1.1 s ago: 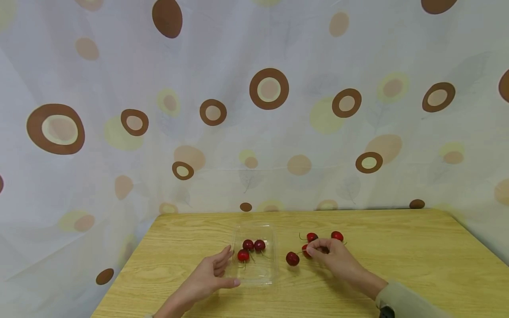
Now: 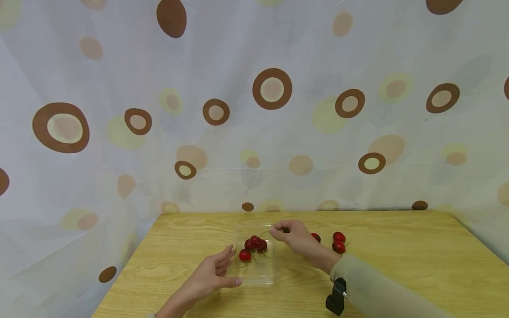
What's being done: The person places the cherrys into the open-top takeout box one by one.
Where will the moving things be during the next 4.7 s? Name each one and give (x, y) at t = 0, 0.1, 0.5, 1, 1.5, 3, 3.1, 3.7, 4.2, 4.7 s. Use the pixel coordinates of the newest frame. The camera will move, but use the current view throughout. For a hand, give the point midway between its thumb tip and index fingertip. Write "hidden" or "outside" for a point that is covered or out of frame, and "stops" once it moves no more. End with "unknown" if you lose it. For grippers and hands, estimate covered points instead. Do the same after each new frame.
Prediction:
dark red cherry: (255, 241) (253, 242) (252, 247) (254, 249) (261, 255) stops
right hand: (276, 229) (274, 230) (271, 232) (270, 234) (270, 238) (351, 241) stops

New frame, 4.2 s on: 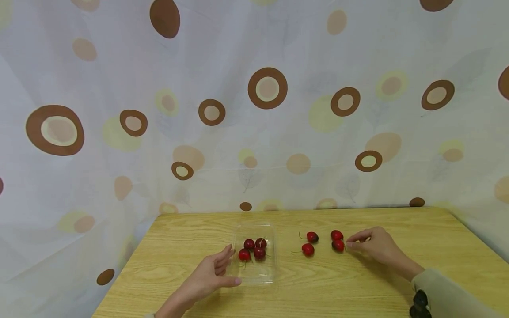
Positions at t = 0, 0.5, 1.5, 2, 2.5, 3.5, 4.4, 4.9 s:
red and black cherry: (338, 246) (337, 247) (318, 243) (293, 239) (266, 241) (250, 248) (257, 264) (257, 264)
right hand: (349, 240) (347, 240) (329, 234) (306, 232) (281, 233) (262, 240) (282, 233) (323, 232)

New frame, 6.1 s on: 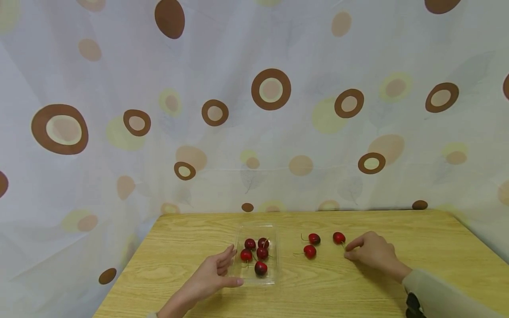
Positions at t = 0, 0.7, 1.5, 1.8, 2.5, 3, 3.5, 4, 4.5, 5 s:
bright red cherry: (339, 238) (335, 239) (333, 244) (330, 245) (326, 246) (305, 243) (275, 242) (255, 250) (248, 256) (246, 260)
right hand: (346, 248) (349, 245) (351, 237) (349, 238) (342, 233) (323, 231) (294, 229) (273, 235) (264, 239) (260, 243)

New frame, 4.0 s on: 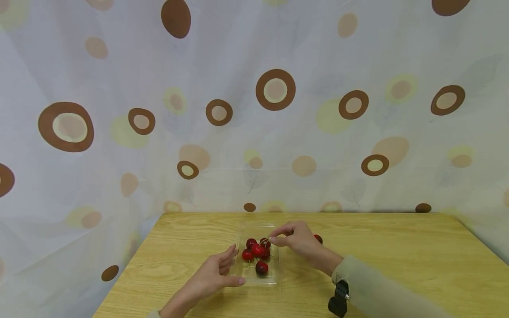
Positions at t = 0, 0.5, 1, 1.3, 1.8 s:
bright red cherry: (258, 250) (250, 256) (248, 260) (248, 262) (252, 266)
right hand: (275, 236) (266, 240) (263, 244) (262, 246) (279, 239)

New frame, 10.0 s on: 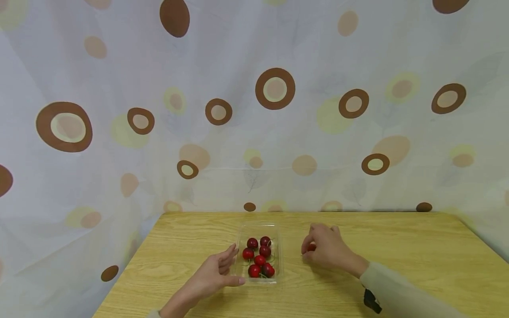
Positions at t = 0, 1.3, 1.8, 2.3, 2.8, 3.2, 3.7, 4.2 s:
red cherry: hidden (336, 244) (332, 242) (325, 242) (318, 241) (313, 241) (301, 243) (273, 244)
right hand: (306, 252) (349, 243) (346, 242) (340, 239) (333, 238) (322, 235) (304, 233) (279, 233)

